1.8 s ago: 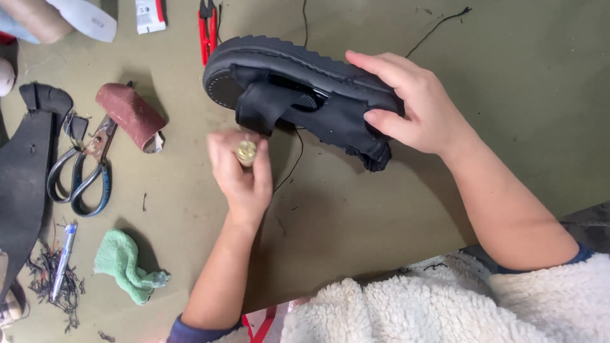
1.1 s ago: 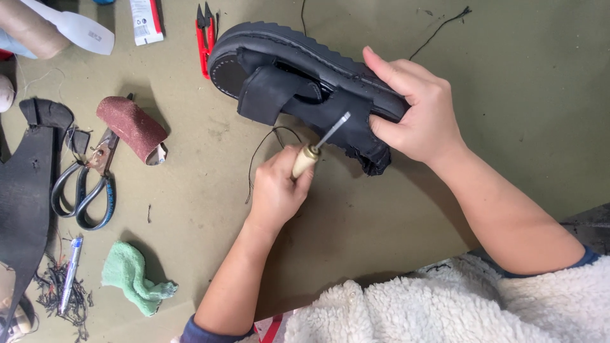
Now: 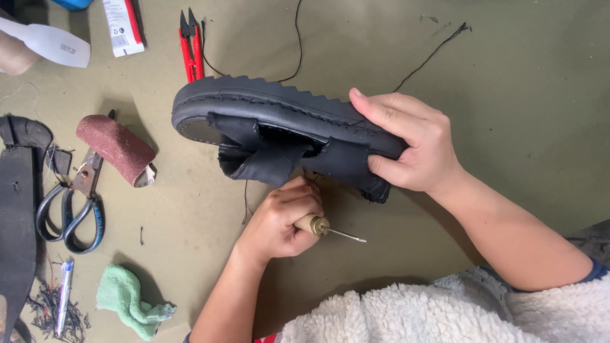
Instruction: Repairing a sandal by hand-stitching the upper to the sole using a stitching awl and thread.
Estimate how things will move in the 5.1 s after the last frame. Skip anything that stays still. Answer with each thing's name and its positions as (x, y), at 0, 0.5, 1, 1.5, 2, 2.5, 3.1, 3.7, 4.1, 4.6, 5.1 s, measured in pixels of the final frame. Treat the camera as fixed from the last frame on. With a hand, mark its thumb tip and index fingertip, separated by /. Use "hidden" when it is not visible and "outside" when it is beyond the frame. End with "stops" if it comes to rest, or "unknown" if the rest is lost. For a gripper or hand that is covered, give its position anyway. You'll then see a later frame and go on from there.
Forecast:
black sandal: (289, 129) (289, 134) (291, 166) (289, 171) (284, 173) (283, 162) (284, 148) (282, 147) (292, 141) (294, 136) (285, 101)
wooden-handled stitching awl: (319, 226) (308, 217) (329, 237) (336, 236) (340, 226) (344, 215) (359, 199) (361, 197) (364, 195) (294, 243) (57, 280)
black thread: (429, 57) (429, 57) (429, 57) (429, 57) (417, 82) (428, 72) (413, 60) (399, 78) (402, 74) (417, 59) (388, 87)
left hand: (318, 213)/(313, 224) (302, 224)/(294, 232) (312, 241)/(301, 238) (324, 228)/(320, 235) (323, 222)/(316, 230) (322, 213)/(313, 212) (332, 206)/(326, 208) (339, 203)/(358, 201) (338, 203)/(332, 206) (282, 240)/(295, 240) (99, 271)/(101, 269)
right hand: (374, 152)/(358, 99) (364, 155)/(349, 113) (352, 170)/(356, 142) (341, 176)/(343, 156) (343, 169)/(351, 176) (362, 159)/(374, 173) (367, 155)/(375, 174) (345, 167)/(357, 182) (368, 173)/(382, 179) (384, 129)/(391, 141) (359, 100)/(380, 92)

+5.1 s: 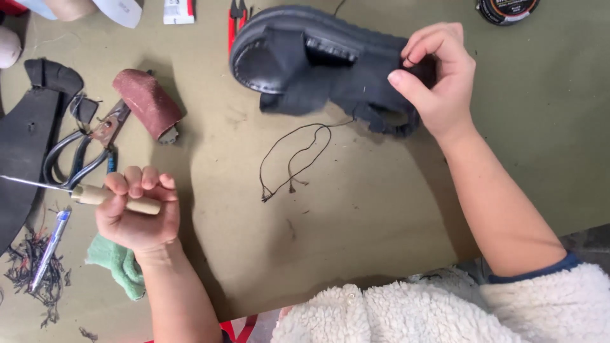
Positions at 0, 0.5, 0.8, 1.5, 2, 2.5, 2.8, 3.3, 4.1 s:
black sandal: (326, 69) (306, 114) (311, 117) (311, 117) (307, 115) (308, 117) (305, 124) (305, 122) (300, 135)
wooden-handled stitching awl: (84, 193) (108, 181) (136, 165) (138, 156) (138, 154) (140, 150) (151, 179) (350, 202) (315, 199)
black thread: (413, 73) (389, 93) (407, 83) (452, 95) stops
left hand: (123, 196)/(125, 194) (148, 186)/(148, 181) (174, 178)/(177, 165) (175, 166)/(178, 152) (178, 166)/(180, 147) (179, 164)/(181, 146) (191, 182)/(197, 165) (330, 192)/(350, 158) (297, 172)/(311, 172)
right hand: (392, 72)/(412, 66) (371, 116)/(389, 95) (441, 81)/(453, 66) (363, 156)/(387, 81) (373, 128)/(386, 99) (364, 147)/(387, 110) (354, 150)/(367, 107) (367, 100)/(365, 116) (358, 99)/(390, 123)

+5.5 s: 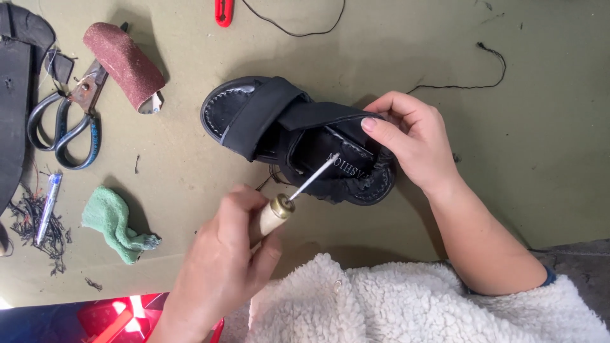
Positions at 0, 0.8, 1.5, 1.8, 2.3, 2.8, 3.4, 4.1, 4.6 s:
black sandal: (298, 138) (307, 136) (310, 137) (310, 138) (313, 136) (301, 156) (279, 174) (281, 179) (281, 179)
wooden-handled stitching awl: (281, 207) (315, 179) (336, 174) (344, 172) (354, 169) (300, 220) (287, 241) (298, 245) (302, 245)
left hand: (273, 234)/(260, 208) (302, 198)/(297, 170) (325, 178)/(313, 169) (333, 172)/(318, 192) (325, 180)/(331, 195) (298, 236)/(287, 210) (290, 260)/(273, 229) (297, 262)/(291, 234) (304, 260)/(292, 233)
right hand: (365, 121)/(365, 124) (369, 122)/(371, 124) (371, 123)/(373, 126) (371, 123)/(374, 126) (376, 141)/(372, 137) (380, 175)/(367, 133) (332, 213)/(320, 163) (338, 220)/(325, 168) (338, 218)/(324, 166)

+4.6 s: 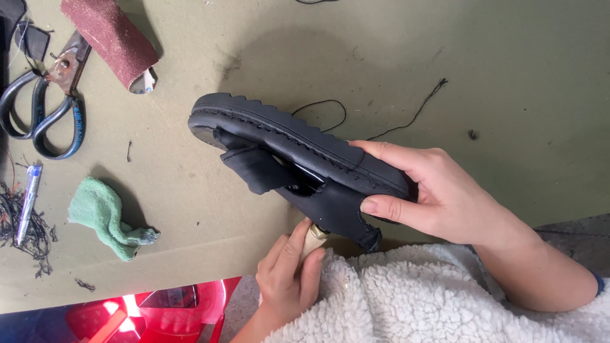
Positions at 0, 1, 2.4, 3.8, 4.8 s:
wooden-handled stitching awl: (315, 234) (319, 231) (319, 226) (319, 229) (320, 220)
left hand: (318, 250)/(305, 221) (324, 241)/(314, 215) (314, 241)/(320, 215) (321, 246)/(311, 217) (321, 233)/(312, 206)
right hand: (363, 203)/(343, 147) (365, 205)/(344, 147) (356, 213)/(343, 136) (356, 206)/(344, 145) (358, 201)/(344, 143)

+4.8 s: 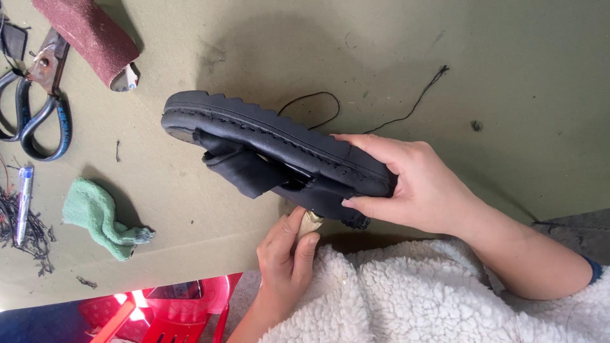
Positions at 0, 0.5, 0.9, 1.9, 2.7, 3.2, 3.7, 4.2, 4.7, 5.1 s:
black sandal: (278, 154) (280, 156) (280, 154) (279, 152) (285, 140) stops
wooden-handled stitching awl: (312, 220) (312, 220) (315, 217) (317, 213) (313, 206) (315, 208) stops
black thread: (411, 111) (411, 111) (411, 111) (411, 111) (396, 160) (390, 103) (372, 119) (370, 145) stops
left hand: (312, 234)/(303, 206) (314, 230)/(303, 205) (317, 232)/(309, 202) (321, 224)/(311, 197) (314, 208)/(297, 193) (310, 218)/(300, 194) (313, 218)/(301, 192) (313, 218)/(301, 192) (314, 220)/(300, 192) (317, 220)/(301, 192)
right hand: (348, 203)/(334, 141) (348, 203)/(333, 141) (348, 200)/(333, 139) (351, 200)/(334, 136) (411, 170)/(403, 171) (413, 90)/(405, 100) (371, 131)/(376, 121) (373, 147)/(369, 153) (373, 148)/(367, 153) (379, 148)/(374, 149)

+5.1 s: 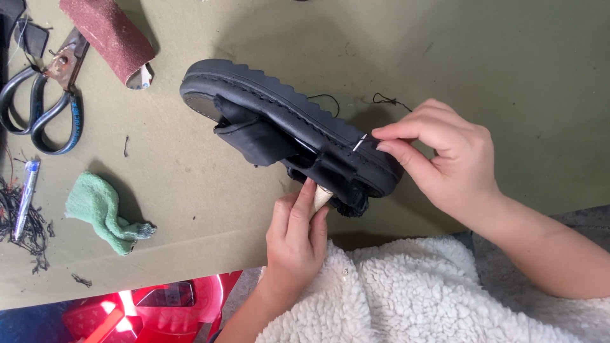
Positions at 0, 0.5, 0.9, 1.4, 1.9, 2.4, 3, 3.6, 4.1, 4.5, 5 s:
black sandal: (291, 133) (289, 132) (288, 132) (289, 133) (290, 135) (300, 114) (300, 115) (303, 113) (311, 110) (309, 109) (303, 105)
wooden-handled stitching awl: (322, 194) (324, 192) (319, 196) (318, 200) (316, 203) (312, 206) (307, 216) (297, 192) (311, 194) (306, 185) (309, 179)
black thread: (374, 139) (382, 117) (364, 120) (364, 121) (366, 121) (389, 105) (363, 119) (337, 133) (353, 131) (350, 129) (356, 127)
left hand: (321, 208)/(306, 181) (323, 209)/(309, 178) (319, 213)/(324, 191) (317, 218)/(321, 191) (314, 223)/(318, 195) (304, 228)/(320, 207) (300, 240)/(313, 213) (295, 220)/(293, 195) (309, 223)/(301, 191) (302, 212)/(297, 187) (301, 197)/(309, 193)
right hand: (380, 137)/(375, 138) (386, 157)/(371, 140) (353, 181)/(370, 146) (354, 179)/(374, 149) (354, 181)/(374, 150) (363, 159)/(383, 127) (373, 145)/(383, 117) (381, 115)/(379, 111) (384, 116)/(383, 117) (384, 115)/(384, 116) (383, 110)/(382, 110)

